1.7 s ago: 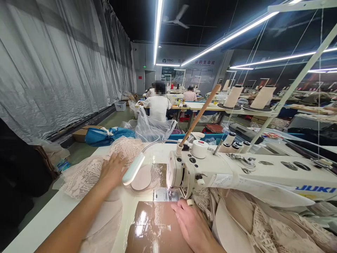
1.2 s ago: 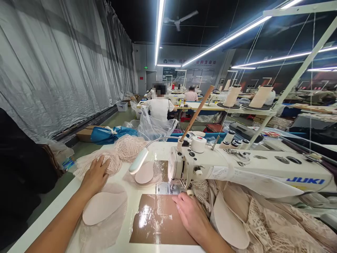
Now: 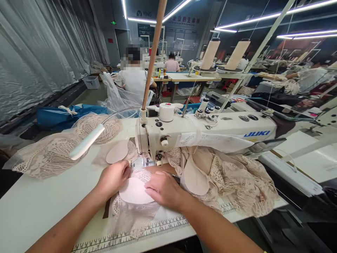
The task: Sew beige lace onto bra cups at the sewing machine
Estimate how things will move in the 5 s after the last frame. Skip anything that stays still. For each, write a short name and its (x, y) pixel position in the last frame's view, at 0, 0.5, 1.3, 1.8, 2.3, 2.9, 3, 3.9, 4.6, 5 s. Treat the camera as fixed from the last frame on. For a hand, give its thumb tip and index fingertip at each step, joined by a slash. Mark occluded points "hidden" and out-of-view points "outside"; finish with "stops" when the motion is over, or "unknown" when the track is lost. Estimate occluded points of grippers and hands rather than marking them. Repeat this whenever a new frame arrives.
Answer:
beige bra cup with lace: (136, 192) (143, 190) (139, 180) (136, 178) (135, 175) (133, 172) (133, 173) (134, 172) (134, 171) (132, 170)
left hand: (130, 169)/(128, 174) (143, 182)/(147, 173) (137, 178)/(145, 170) (142, 177)/(147, 173) (141, 176)/(144, 171) (139, 175)/(148, 172) (140, 175)/(148, 171) (140, 175)/(147, 171) (140, 172)/(149, 168) (140, 169)/(146, 167)
right hand: (147, 189)/(150, 193) (149, 182)/(149, 176) (148, 179)/(148, 172) (154, 177)/(150, 177) (155, 178)/(150, 176) (155, 178)/(150, 178) (155, 177)/(149, 176) (154, 178)/(149, 178) (154, 174)/(148, 170) (154, 174)/(147, 169)

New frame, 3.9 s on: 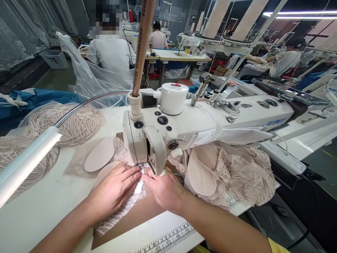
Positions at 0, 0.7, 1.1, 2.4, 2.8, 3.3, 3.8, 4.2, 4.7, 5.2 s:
beige bra cup with lace: (127, 199) (127, 197) (125, 195) (121, 177) (119, 173) (118, 171) (117, 168) (117, 168) stops
left hand: (136, 183)/(144, 177) (135, 179)/(146, 172) (135, 176)/(142, 171) (134, 183)/(133, 184) (133, 190)/(144, 178) (133, 187)/(142, 176) (132, 193)/(143, 188) (132, 193)/(146, 190) (132, 193)/(143, 192) (135, 185)/(143, 175)
right hand: (153, 183)/(147, 183) (153, 178)/(145, 174) (153, 178)/(144, 173) (157, 183)/(146, 181) (154, 183)/(145, 179) (155, 179)/(143, 171) (158, 187)/(145, 190) (159, 189)/(147, 192) (157, 188)/(148, 192) (158, 191)/(152, 194)

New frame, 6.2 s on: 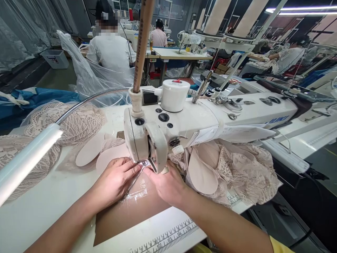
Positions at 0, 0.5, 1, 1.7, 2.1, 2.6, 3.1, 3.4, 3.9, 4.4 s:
beige bra cup with lace: (113, 157) (111, 155) (129, 196) (130, 189) (123, 182) (117, 177) (113, 170) (112, 169) (110, 163) (105, 160)
left hand: (135, 174)/(142, 173) (136, 175)/(134, 172) (138, 184)/(142, 176) (132, 187)/(143, 176) (136, 184)/(140, 188) (140, 188)/(142, 185) (138, 183)/(146, 176) (134, 181)/(144, 175) (130, 176)/(137, 177) (131, 173)/(133, 167)
right hand: (156, 175)/(144, 167) (157, 176)/(144, 169) (157, 180)/(146, 176) (156, 182)/(148, 181) (156, 178)/(146, 174) (150, 189)/(152, 191) (150, 186)/(152, 188) (150, 184)/(152, 187) (153, 184)/(148, 182) (157, 182)/(150, 180)

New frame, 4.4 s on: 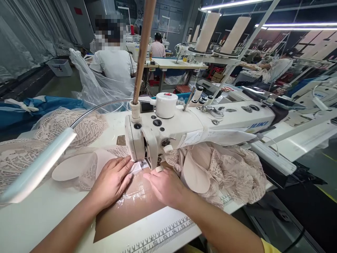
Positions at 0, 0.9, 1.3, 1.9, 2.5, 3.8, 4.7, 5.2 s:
beige bra cup with lace: (107, 162) (117, 210) (116, 215) (117, 234) (118, 240) (125, 199) (126, 195) (124, 192)
small black thread snips: hidden hidden (160, 191) (144, 189) (143, 191) (147, 182) stops
left hand: (130, 173)/(132, 169) (124, 196)/(126, 172) (125, 186)/(123, 185) (129, 194)/(131, 199) (135, 198)/(118, 206) (128, 169)/(131, 172) (136, 180)/(138, 177) (133, 175)/(135, 178)
right hand: (154, 182)/(147, 180) (175, 178)/(166, 175) (169, 191)/(157, 188) (140, 194)/(133, 188) (137, 193)/(132, 193) (154, 182)/(144, 177) (152, 181)/(146, 177) (152, 183)/(145, 173)

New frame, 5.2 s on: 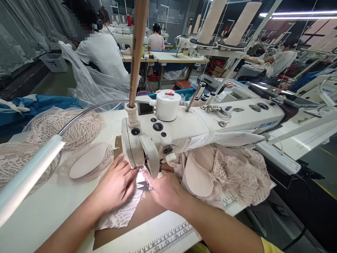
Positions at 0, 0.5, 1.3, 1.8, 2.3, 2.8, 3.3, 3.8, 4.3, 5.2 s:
beige bra cup with lace: (123, 197) (119, 193) (125, 219) outside (122, 252) outside outside (159, 238) (157, 246) (157, 246)
beige bra cup with lace: (88, 161) (88, 161) (88, 161) (88, 161) (88, 161) (88, 161) (88, 161) (103, 210) (99, 241) outside
small black thread snips: (145, 186) (144, 186) (146, 185) (144, 200) (145, 193) (141, 200) (149, 186) (155, 207) (136, 189) (137, 193)
left hand: (132, 179)/(134, 181) (131, 177)/(132, 179) (139, 223)/(146, 198) (122, 218)/(134, 198) (129, 200)/(135, 202) (134, 206)/(128, 220) (119, 204)/(119, 199) (109, 181)/(107, 182) (107, 201)/(113, 189) (125, 204)/(123, 213)
right hand: (152, 186)/(145, 176) (152, 186)/(143, 174) (143, 189)/(135, 183) (135, 208)/(125, 196) (140, 200)/(132, 190) (136, 206)/(128, 202) (141, 195)/(137, 183) (162, 204)/(162, 212) (128, 199)/(130, 201) (133, 198)/(130, 192)

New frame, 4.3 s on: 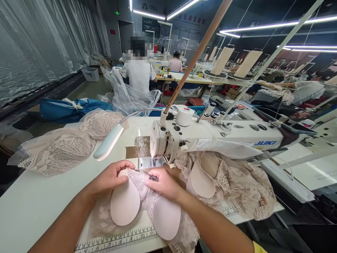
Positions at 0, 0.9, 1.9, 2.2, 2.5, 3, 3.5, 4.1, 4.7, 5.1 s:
beige bra cup with lace: (125, 202) (130, 208) (132, 211) (134, 212) (136, 207) (128, 207) (127, 201) (129, 203) (130, 205) (129, 212)
small black thread snips: (151, 176) (152, 179) (148, 181) (149, 177) (152, 180) (149, 178) (150, 169) (149, 179) (148, 178) (146, 180)
left hand: (132, 178)/(134, 172) (145, 181)/(141, 190) (146, 185)/(134, 191) (147, 185)/(140, 192) (131, 189)/(126, 191) (138, 181)/(135, 183) (141, 176)/(134, 184) (143, 180)/(141, 188) (144, 181)/(139, 190) (147, 186)/(134, 193)
right hand: (144, 182)/(146, 185) (149, 181)/(146, 177) (145, 183)/(140, 181) (143, 184)/(141, 175) (146, 185)/(149, 187) (144, 181)/(142, 184) (149, 173)/(145, 167) (144, 183)/(141, 179) (146, 181)/(145, 180) (143, 183)/(143, 183)

